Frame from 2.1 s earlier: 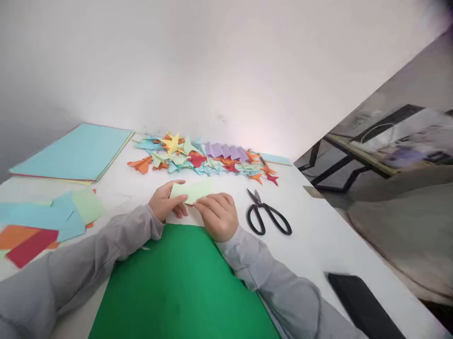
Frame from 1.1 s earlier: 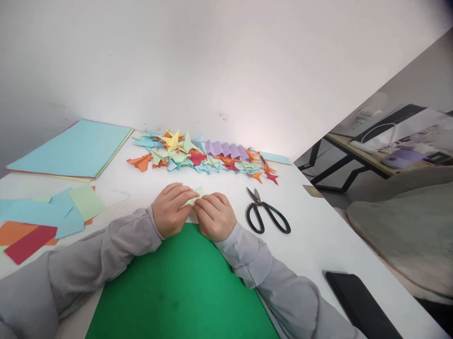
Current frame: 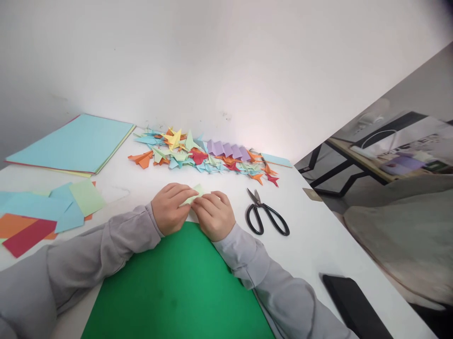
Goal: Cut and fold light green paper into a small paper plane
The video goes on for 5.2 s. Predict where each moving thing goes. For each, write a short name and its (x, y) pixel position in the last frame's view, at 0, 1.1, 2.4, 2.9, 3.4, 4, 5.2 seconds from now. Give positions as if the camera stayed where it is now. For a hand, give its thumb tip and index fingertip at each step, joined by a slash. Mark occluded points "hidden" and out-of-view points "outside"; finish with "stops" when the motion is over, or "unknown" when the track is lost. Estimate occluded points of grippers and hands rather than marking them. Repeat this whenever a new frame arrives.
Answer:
left hand: (188, 207)/(191, 211) (180, 178)/(182, 184) (190, 198)/(190, 192) (190, 198)/(193, 197) (188, 200)/(190, 188) (185, 197)/(187, 184) (188, 192)/(188, 188)
right hand: (196, 207)/(190, 208) (208, 202)/(200, 202) (201, 201)/(204, 192) (206, 199)/(199, 202) (214, 208)/(203, 194) (208, 199)/(202, 195) (205, 201)/(201, 197)

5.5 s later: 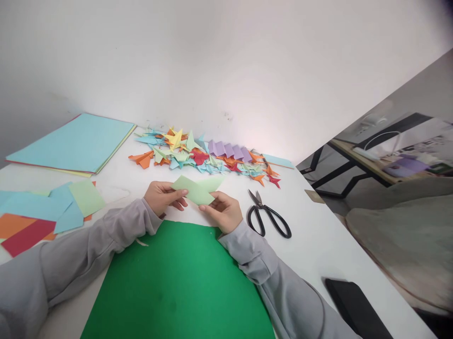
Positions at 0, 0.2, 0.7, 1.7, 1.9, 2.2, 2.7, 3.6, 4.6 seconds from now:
light green paper: (197, 190) (196, 186) (194, 186) (197, 200) (198, 198) (207, 192) (195, 204) (187, 190) (180, 185)
black-handled scissors: (265, 211) (265, 211) (265, 211) (265, 211) (265, 211) (265, 211) (265, 211) (255, 199) (214, 212)
left hand: (189, 191)/(188, 194) (189, 187)/(190, 201) (191, 191)/(193, 206) (200, 194)/(191, 201) (203, 196)/(189, 206) (209, 208)/(203, 205) (203, 198)/(199, 199) (194, 186)/(188, 186) (186, 177)/(185, 181)
right hand: (201, 207)/(205, 198) (205, 199)/(213, 185) (205, 198)/(202, 191) (209, 196)/(205, 200) (210, 195)/(205, 200) (219, 189)/(214, 195) (208, 197)/(203, 204) (251, 204)/(266, 194) (254, 210)/(197, 200)

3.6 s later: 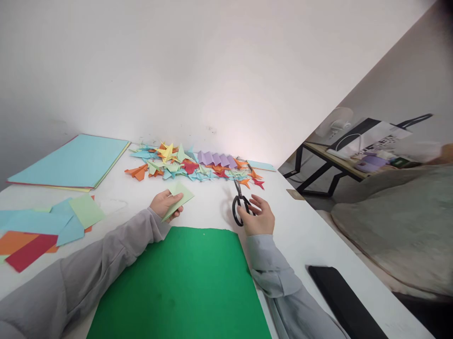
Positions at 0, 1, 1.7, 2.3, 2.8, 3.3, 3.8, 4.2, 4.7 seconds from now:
black-handled scissors: (241, 201) (203, 212) (204, 212) (205, 216) stops
left hand: (187, 193)/(181, 193) (179, 185)/(179, 189) (186, 191)/(181, 188) (189, 199)/(189, 199) (188, 197)/(188, 201) (190, 200)/(192, 202) (191, 202)/(191, 203) stops
right hand: (239, 206)/(251, 195) (236, 207)/(189, 204) (231, 207)/(192, 204) (225, 200)/(189, 202) stops

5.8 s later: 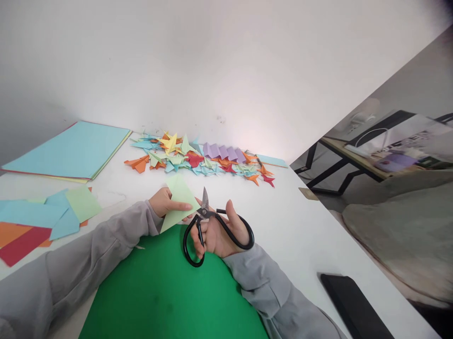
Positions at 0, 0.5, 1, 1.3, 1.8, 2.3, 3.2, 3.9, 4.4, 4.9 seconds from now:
left hand: (194, 208)/(199, 202) (192, 198)/(199, 199) (190, 198)/(190, 201) (194, 203)/(199, 203) (192, 198)/(195, 202) (190, 197)/(186, 202) (193, 199)/(190, 203) (192, 202)/(190, 206) (188, 198)/(187, 202) (191, 203)/(191, 205)
right hand: (226, 199)/(190, 199) (229, 198)/(191, 197) (231, 198)/(194, 197) (230, 199)/(191, 203) (230, 197)/(193, 200) (233, 197)/(194, 200) (229, 199)/(194, 210) (230, 199)/(202, 229) (235, 197)/(206, 222) (233, 198)/(205, 229)

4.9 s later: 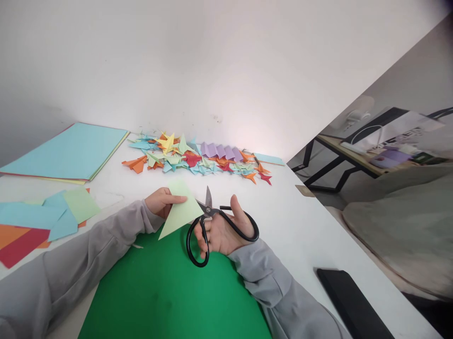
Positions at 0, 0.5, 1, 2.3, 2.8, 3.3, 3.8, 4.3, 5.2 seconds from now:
right hand: (231, 196)/(203, 226) (229, 196)/(190, 203) (229, 195)/(190, 200) (230, 194)/(191, 201) (231, 197)/(192, 205) (230, 197)/(191, 207) (235, 194)/(193, 198) stops

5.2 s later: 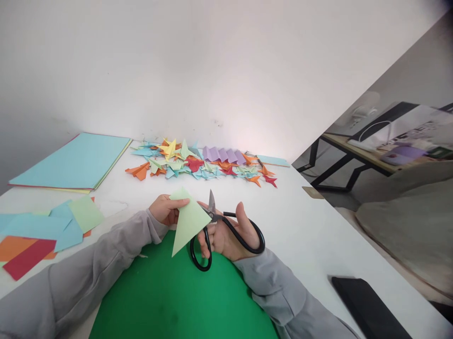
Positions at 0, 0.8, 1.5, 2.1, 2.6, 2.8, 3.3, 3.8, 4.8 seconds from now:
light green paper: (190, 218) (191, 220) (190, 227) (190, 221) (191, 229) (190, 225) (192, 233) (192, 232) (193, 237)
left hand: (191, 202)/(191, 206) (193, 205)/(193, 209) (193, 211)/(196, 211) (192, 204)/(193, 209) (195, 212)/(202, 209) (194, 208)/(200, 207) (197, 207)/(203, 209) (195, 207)/(201, 208) (197, 210)/(203, 209)

